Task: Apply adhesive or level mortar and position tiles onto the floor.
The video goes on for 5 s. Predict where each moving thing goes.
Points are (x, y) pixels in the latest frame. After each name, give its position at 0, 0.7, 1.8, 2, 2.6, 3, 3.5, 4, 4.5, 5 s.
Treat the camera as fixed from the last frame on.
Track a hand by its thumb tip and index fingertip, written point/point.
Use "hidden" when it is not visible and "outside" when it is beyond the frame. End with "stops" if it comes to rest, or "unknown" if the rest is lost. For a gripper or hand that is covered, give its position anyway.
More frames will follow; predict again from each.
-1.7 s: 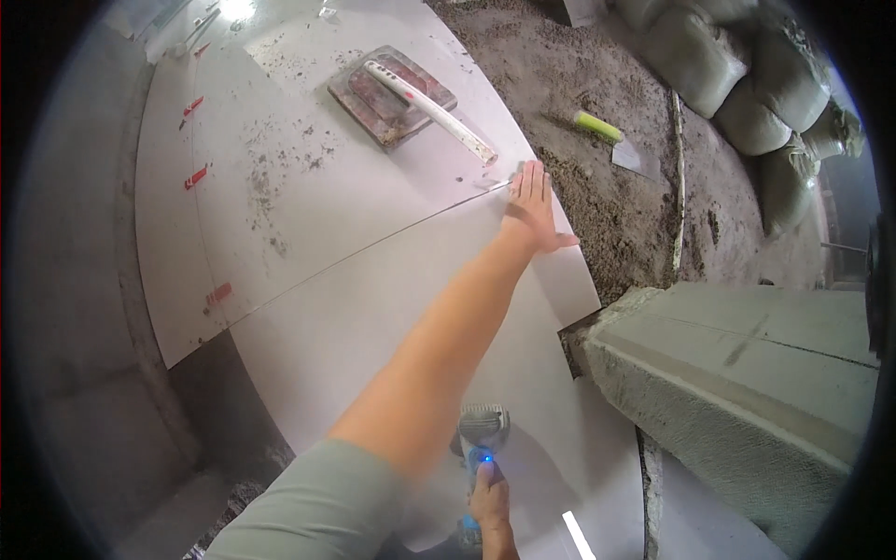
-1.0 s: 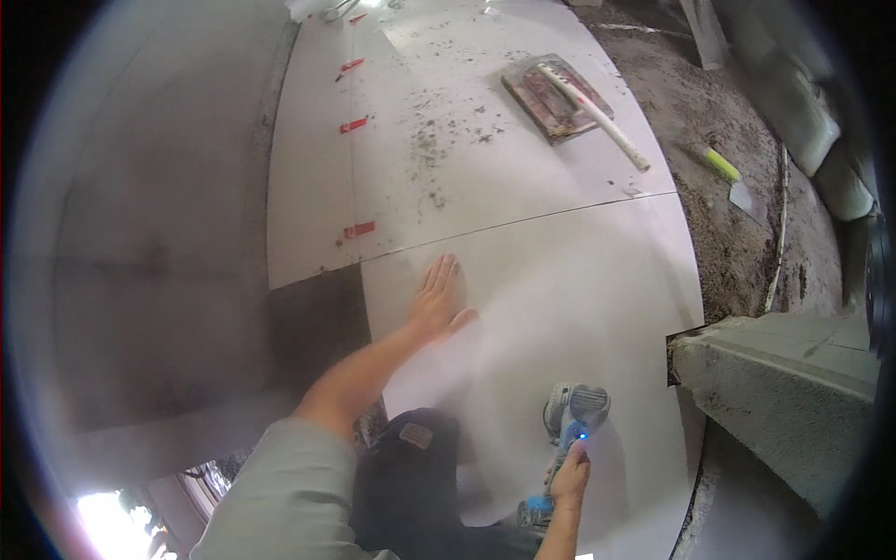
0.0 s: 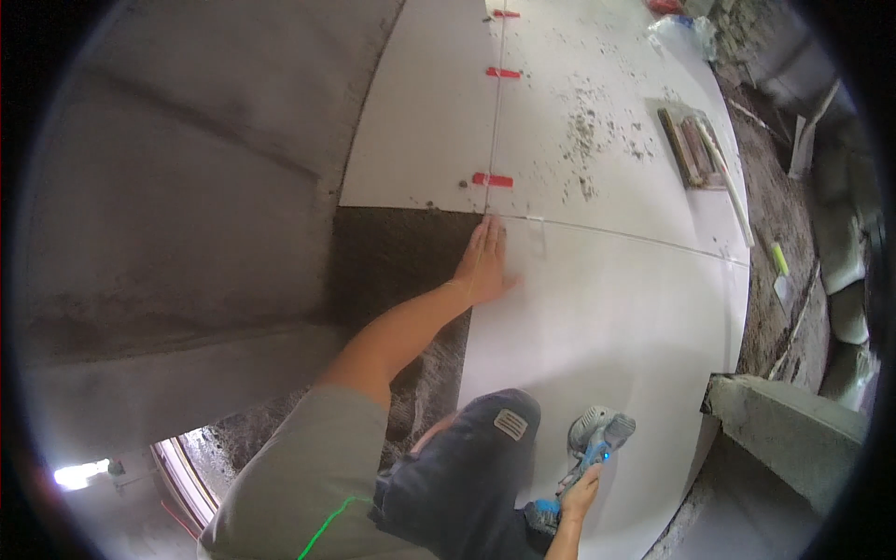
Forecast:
blue and gray cordless tile vibrator: (594, 459) (560, 452) (496, 488) (493, 482) (493, 465) (498, 454) (501, 440) (499, 425) (504, 402) (517, 368)
left hand: (518, 274)/(500, 225) (526, 266)/(501, 227) (513, 475)/(501, 474) (506, 474)/(496, 472) (493, 451)/(485, 448) (495, 443)/(485, 439) (492, 428)/(485, 427) (491, 396)/(482, 399) (485, 362)/(479, 368) (488, 329)/(482, 334)
right hand: (596, 463)/(577, 466) (569, 463)/(565, 470) (469, 513)/(465, 510) (460, 511)/(460, 505) (470, 500)/(469, 504) (477, 493)/(478, 497) (484, 484)/(489, 483) (492, 460)/(498, 457) (501, 410)/(526, 421) (511, 371)/(541, 388)

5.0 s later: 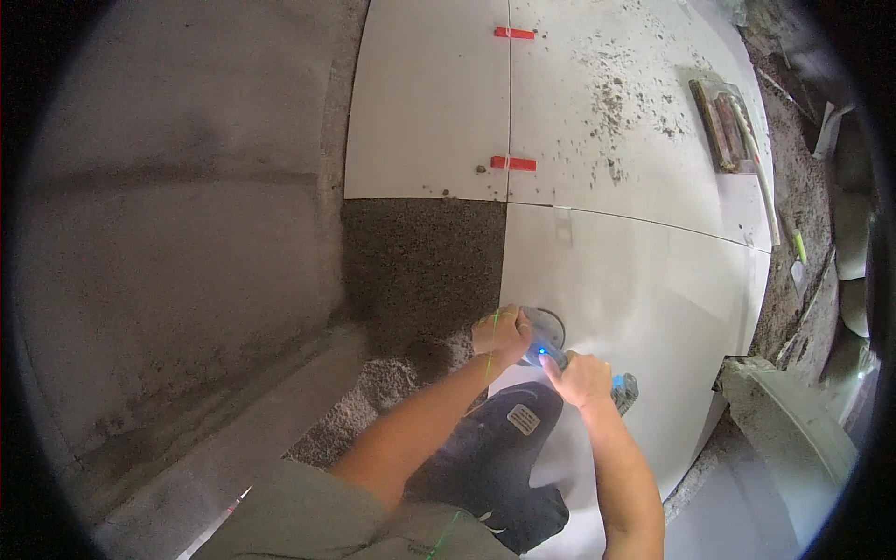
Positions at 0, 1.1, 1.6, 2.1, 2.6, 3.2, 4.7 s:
blue and gray cordless tile vibrator: (549, 354) (557, 279) (585, 368) (589, 396) (603, 370) (622, 327) (612, 439)
left hand: (521, 318)/(514, 321) (521, 246)/(519, 250) (580, 318)/(563, 318) (589, 346)/(574, 344) (588, 332)/(577, 330) (596, 299)/(587, 301) (540, 248)/(513, 207)
right hand: (543, 360)/(570, 370) (552, 291)/(581, 309) (573, 363)/(578, 371) (570, 390)/(566, 405) (582, 376)/(588, 392) (596, 345)/(606, 363) (609, 442)/(605, 450)

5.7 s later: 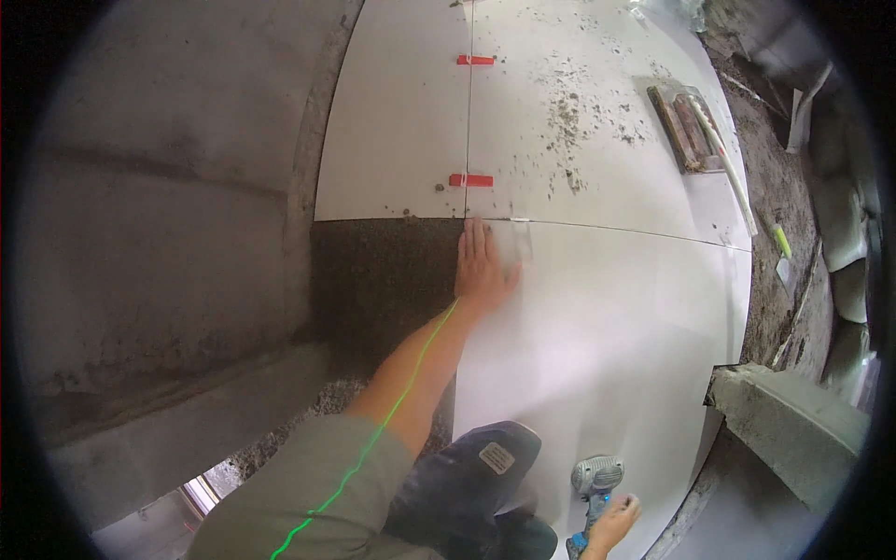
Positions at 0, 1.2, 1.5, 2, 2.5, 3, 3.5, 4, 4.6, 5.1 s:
blue and gray cordless tile vibrator: (598, 503) (619, 471) (619, 471) (619, 471) (619, 471) (619, 471) (604, 488) (624, 164) (606, 133) (606, 133)
rubber tile beater with white handle: (692, 129) (692, 129) (692, 129) (692, 129) (692, 129) (692, 129) (692, 129) (692, 129) (701, 174) (617, 311)
right hand: (624, 498)/(627, 498) (584, 263)/(606, 242) (735, 230)/(745, 225) (696, 276)/(721, 269) (711, 268)/(737, 265) (609, 382)/(632, 363) (582, 502)/(596, 506) (617, 184)/(621, 194) (733, 224)/(720, 252) (625, 386)/(605, 408)

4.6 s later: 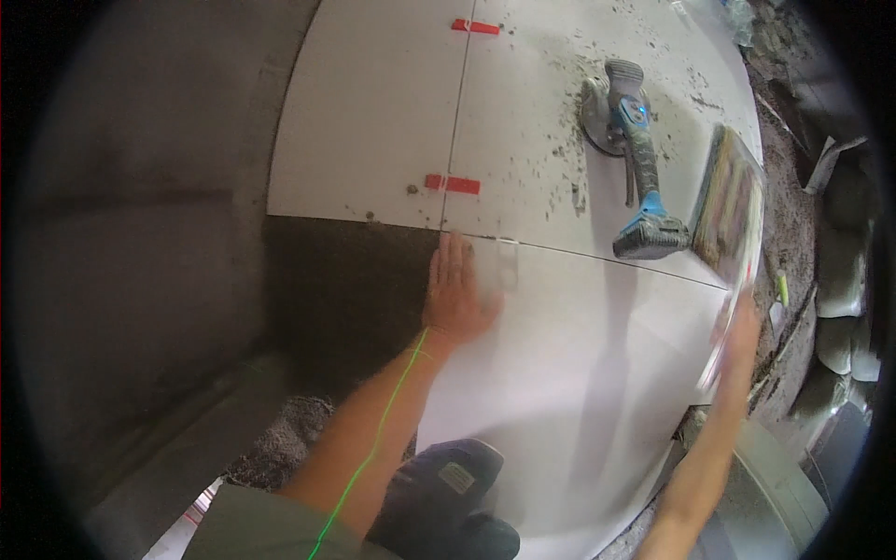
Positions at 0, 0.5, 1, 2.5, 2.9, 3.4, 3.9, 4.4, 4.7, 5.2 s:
rubber tile beater with white handle: (731, 217) (607, 358) (604, 424) (575, 437) (557, 463) (549, 485) (521, 524) (499, 472) (518, 505) (516, 485)
left hand: (496, 294)/(467, 243) (496, 286)/(468, 236) (497, 285)/(466, 236) (500, 276)/(473, 233) (502, 260)/(471, 217) (499, 257)/(466, 212) (523, 254)/(492, 206) (500, 304)/(470, 257) (499, 327)/(474, 277) (507, 327)/(485, 279)
right hand: (751, 282)/(729, 306) (601, 431)/(577, 448) (576, 489)/(549, 495) (552, 478)/(523, 489) (532, 502)/(509, 505) (501, 523)/(491, 519) (479, 547)/(467, 541) (486, 500)/(474, 505) (489, 535)/(479, 529) (504, 519)/(505, 512)

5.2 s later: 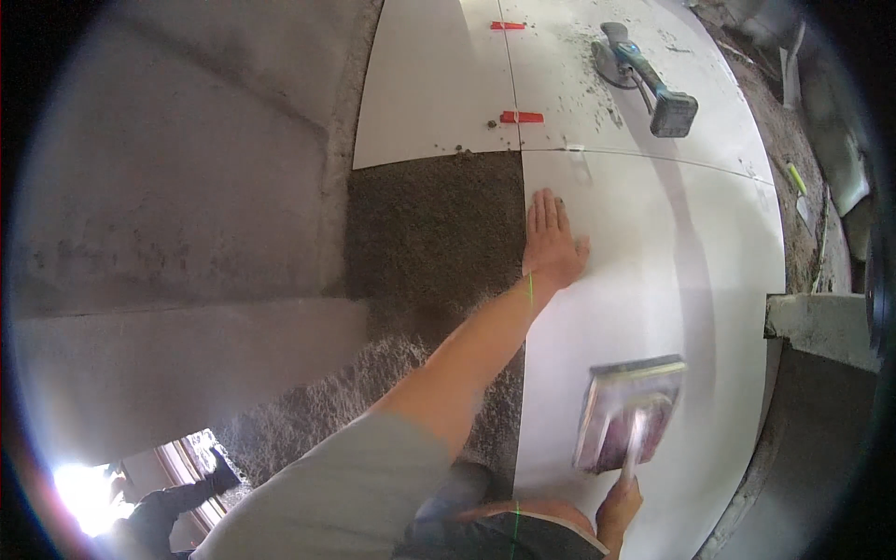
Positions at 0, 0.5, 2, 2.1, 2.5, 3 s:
rubber tile beater with white handle: (630, 417) (659, 381) (682, 354) (681, 365) (686, 349) (703, 384)
right hand: (625, 470)/(620, 470) (664, 426)/(655, 443) (690, 423)/(672, 427) (688, 436)/(672, 431) (695, 421)/(680, 442) (699, 442)/(687, 454)

